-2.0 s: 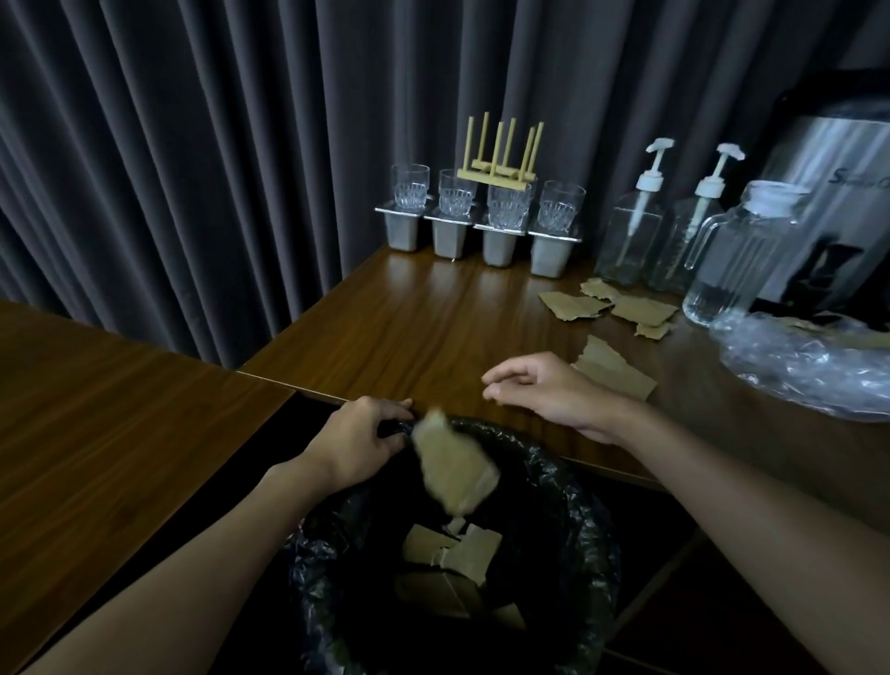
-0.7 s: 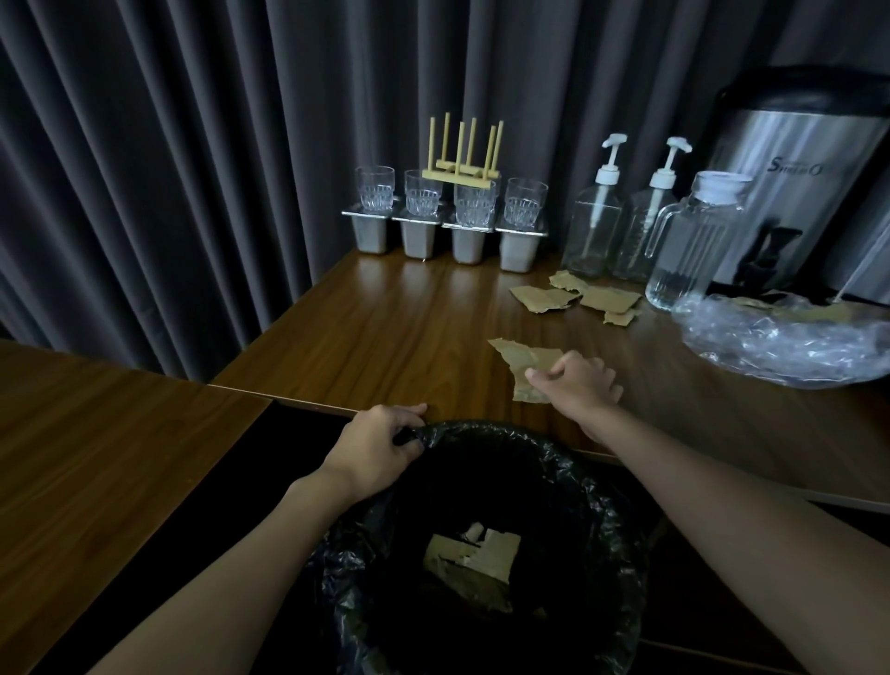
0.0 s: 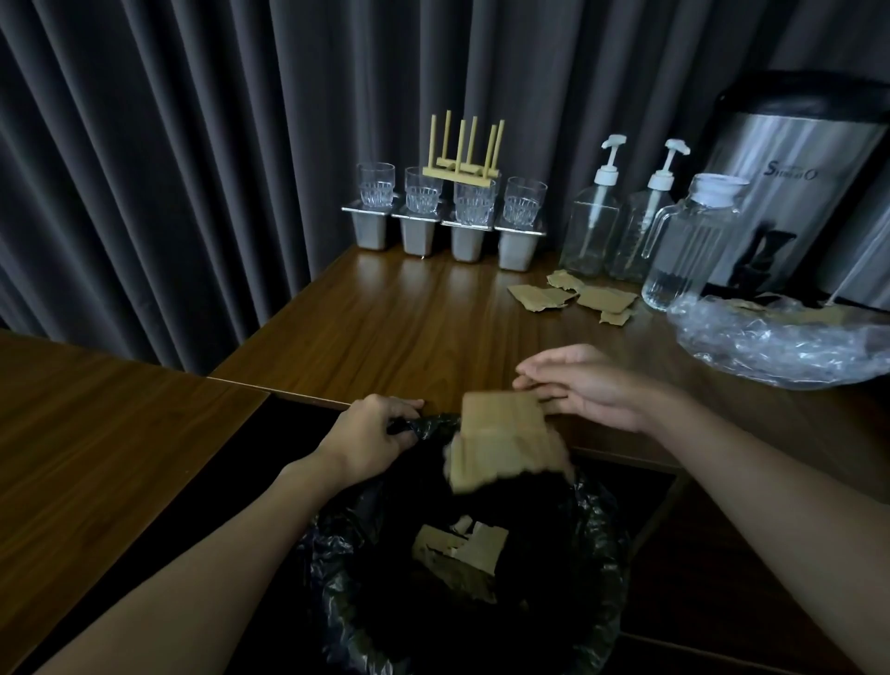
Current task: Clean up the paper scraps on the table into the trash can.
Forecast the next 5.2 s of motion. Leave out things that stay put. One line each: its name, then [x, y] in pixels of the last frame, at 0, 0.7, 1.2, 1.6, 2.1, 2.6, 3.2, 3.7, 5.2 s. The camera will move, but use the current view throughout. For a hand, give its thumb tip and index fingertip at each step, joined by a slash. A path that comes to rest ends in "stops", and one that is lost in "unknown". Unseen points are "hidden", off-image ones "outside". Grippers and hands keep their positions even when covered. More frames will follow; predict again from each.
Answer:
trash can with black liner: [467, 554] [496, 537] [500, 541] [503, 546] [514, 544] [511, 535] [533, 532] [547, 540] [576, 537]
large creased cardboard scrap: [503, 440] [513, 546] stops
notched cardboard scrap: [541, 296] [541, 296] [525, 310] [523, 360] [551, 377] [581, 578] stops
small torn cardboard scrap: [615, 317] [615, 317] [615, 317] [615, 317] [615, 317] [615, 317] [615, 317] [600, 332] [605, 363]
rectangular cardboard scrap: [606, 298] [606, 298] [606, 298] [606, 298] [606, 298] [606, 298] [606, 298] [614, 299] [643, 317]
left hand: [414, 434]/[425, 424] [451, 426]/[458, 411] [451, 431]/[462, 418] [451, 430]/[463, 419] [457, 434]/[464, 428] [466, 427]/[470, 425] [485, 427]/[482, 415] [488, 433]/[483, 425] [525, 415]/[515, 425]
right hand: [526, 374]/[516, 374] [545, 336]/[553, 307] [534, 334]/[533, 312] [533, 372]/[540, 366] [562, 365]/[564, 339] [587, 348]/[584, 326] [605, 333]/[620, 303] [599, 343]/[596, 327] [580, 366]/[568, 346]

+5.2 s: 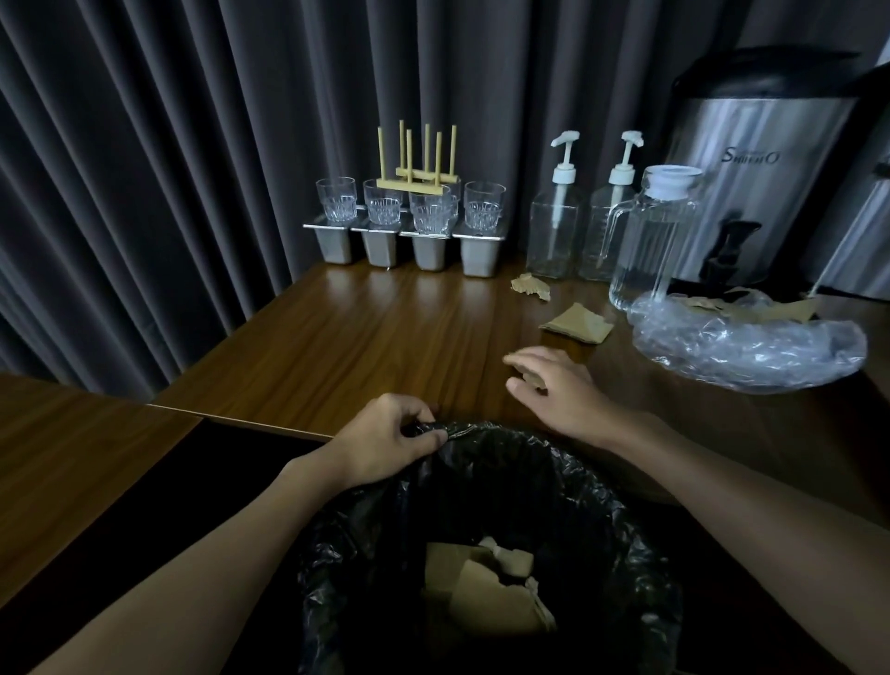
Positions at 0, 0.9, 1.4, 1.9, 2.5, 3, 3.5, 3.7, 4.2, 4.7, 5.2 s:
trash can with black liner: [489, 564] [474, 590] [466, 587] [462, 583] [465, 586] [464, 588] [445, 574] [440, 564] [436, 562] [445, 576] [460, 586]
small torn cardboard scrap: [533, 376] [493, 397] [419, 628] stops
rectangular cardboard scrap: [577, 324] [577, 324] [577, 324] [554, 328] [544, 381] [501, 459] [479, 591] stops
ragged cardboard scrap: [530, 285] [530, 285] [530, 285] [530, 285] [530, 285] [530, 285] [530, 285] [530, 285] [524, 287] [477, 338] [469, 377]
left hand: [445, 435]/[434, 445] [438, 460]/[423, 465] [439, 454]/[425, 460] [440, 453]/[428, 456] [440, 452]/[425, 457] [438, 454]/[423, 458] [441, 446]/[423, 449] [442, 443]/[426, 444] [438, 445]/[425, 448] [440, 447]/[425, 449] [438, 450]/[422, 455]
right hand: [509, 379]/[503, 358] [509, 407]/[500, 380] [552, 378]/[565, 344] [549, 352]/[552, 337] [538, 395]/[560, 339] [532, 406]/[518, 399] [523, 360]/[530, 331] [525, 336]/[537, 306] [521, 311]/[529, 294] [501, 354]/[497, 356] [497, 381]/[495, 359]

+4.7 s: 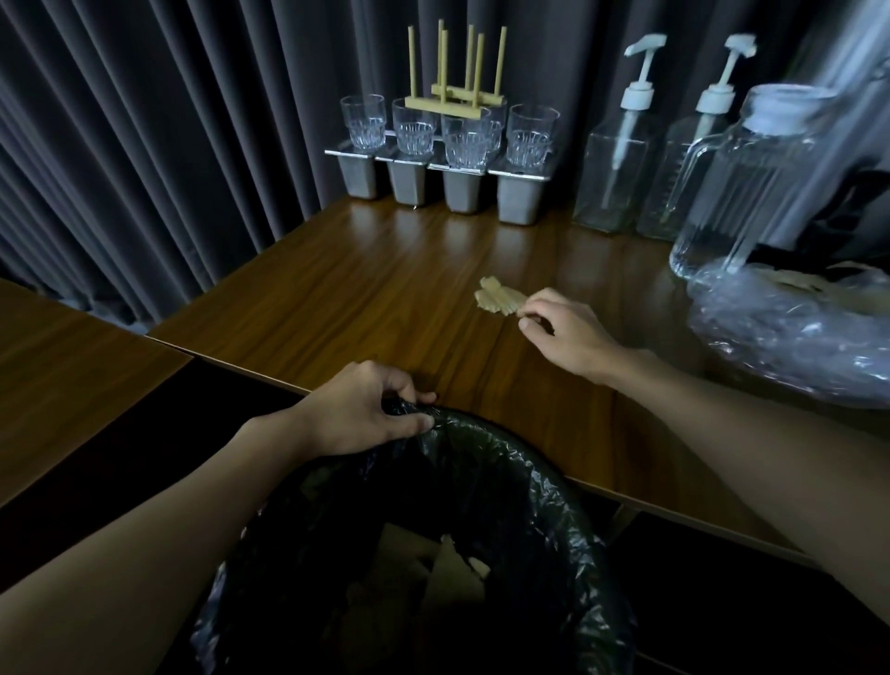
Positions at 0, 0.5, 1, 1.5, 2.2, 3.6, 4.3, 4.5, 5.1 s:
trash can with black liner: [414, 564] [423, 585] [425, 592] [531, 640] [582, 656] [588, 645] [400, 640] [357, 657] [314, 657]
ragged cardboard scrap: [499, 296] [485, 340] [477, 496] [526, 586] [526, 586] [526, 586] hidden hidden hidden
clear plastic bag with cardboard scraps: [795, 330] [795, 330] [795, 330] [867, 343] [786, 381] [712, 375] outside outside outside
left hand: [429, 422]/[413, 421] [427, 424]/[409, 427] [430, 413]/[403, 419] [510, 434]/[482, 440] [531, 442]/[504, 448] [524, 453]/[500, 457] [372, 416]/[337, 435] [341, 418]/[310, 435] [289, 400]/[265, 423]
right hand: [521, 319]/[518, 320] [512, 350]/[513, 324] [545, 414]/[528, 407] [771, 367]/[838, 308] [741, 355]/[742, 361] [647, 369]/[684, 323] [480, 632]/[427, 557] [380, 648]/[342, 570] [328, 589]/[355, 546]

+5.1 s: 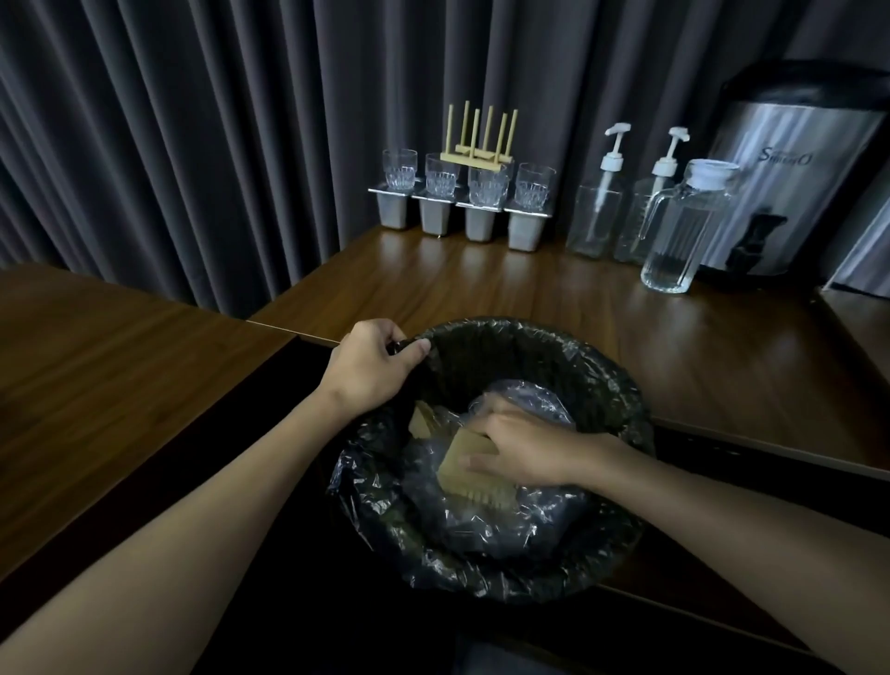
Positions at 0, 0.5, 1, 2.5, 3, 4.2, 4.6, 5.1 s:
trash can with black liner: [492, 459] [471, 462] [393, 522] [373, 576] [329, 516] stops
clear plastic bag with cardboard scraps: [489, 473] [477, 473] [401, 525] [368, 583] [339, 559] stops
green cleaning cloth: hidden hidden outside outside outside outside [93, 446] [112, 425]
left hand: [428, 336]/[403, 357] [405, 349]/[384, 368] [339, 411]/[320, 431] [289, 621]/[277, 571] [219, 520]/[215, 489] outside outside [85, 424]/[70, 451]
right hand: [459, 462]/[466, 444] [472, 425]/[476, 363] [478, 437]/[470, 412] [440, 553]/[440, 522] [342, 463]/[333, 444] outside [108, 385]/[116, 354] [118, 396]/[121, 386]

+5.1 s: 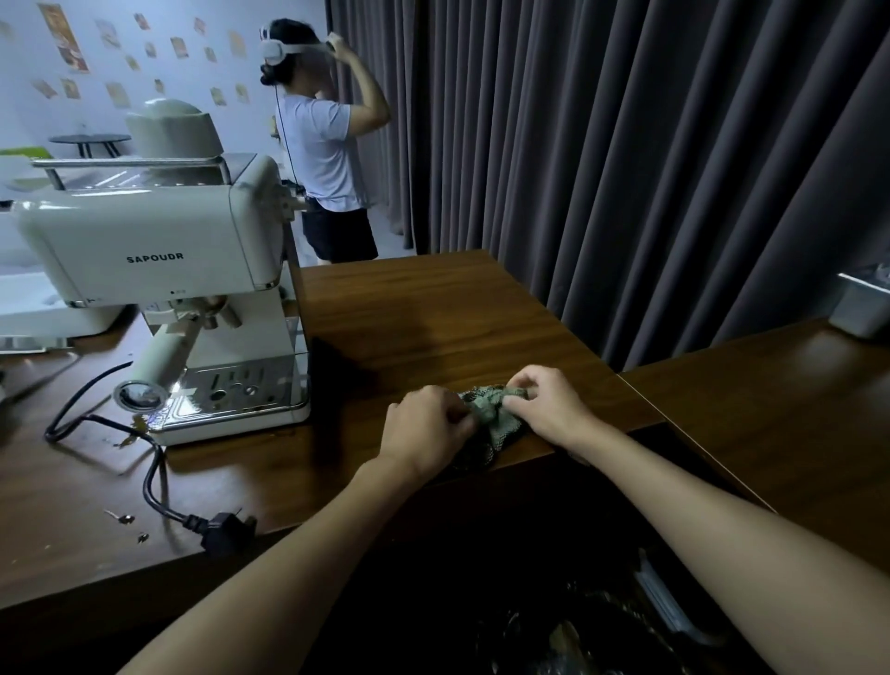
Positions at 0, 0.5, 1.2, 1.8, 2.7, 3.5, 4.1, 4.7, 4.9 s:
green cleaning cloth: [488, 419] [469, 400] [464, 370] [480, 408] [481, 407] [483, 423] [488, 394] [485, 358] [480, 396]
left hand: [477, 411]/[461, 427] [405, 360]/[400, 355] [416, 339]/[421, 335] [432, 385]/[437, 375] [420, 391]/[422, 384] [516, 392]/[523, 364] [506, 337]/[511, 324] [475, 284]/[476, 283] [457, 308]/[457, 300]
right hand: [502, 398]/[507, 390] [540, 371]/[537, 366] [536, 335]/[534, 346] [520, 387]/[542, 380] [530, 373]/[533, 386] [545, 393]/[553, 380] [546, 342]/[545, 328] [535, 302]/[531, 290] [516, 315]/[515, 299]

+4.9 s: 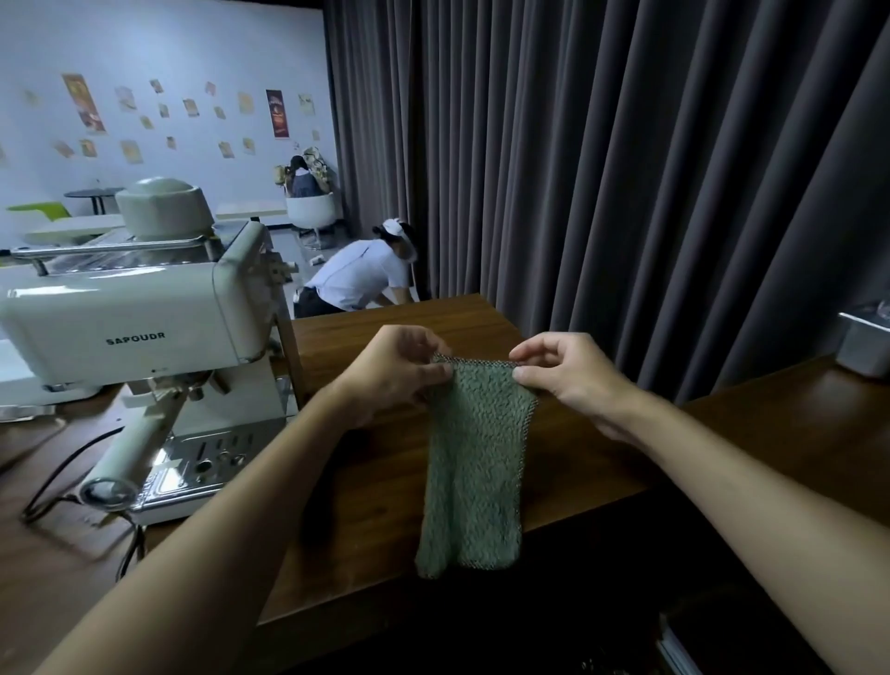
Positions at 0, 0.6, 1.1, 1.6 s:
green cleaning cloth: [477, 462] [470, 485] [430, 503] [402, 520]
left hand: [450, 370]/[450, 362] [439, 462]/[446, 443] [403, 521]/[401, 485] [374, 550]/[368, 511]
right hand: [511, 375]/[509, 359] [495, 464]/[491, 453] [445, 508]/[440, 478] [425, 523]/[417, 482]

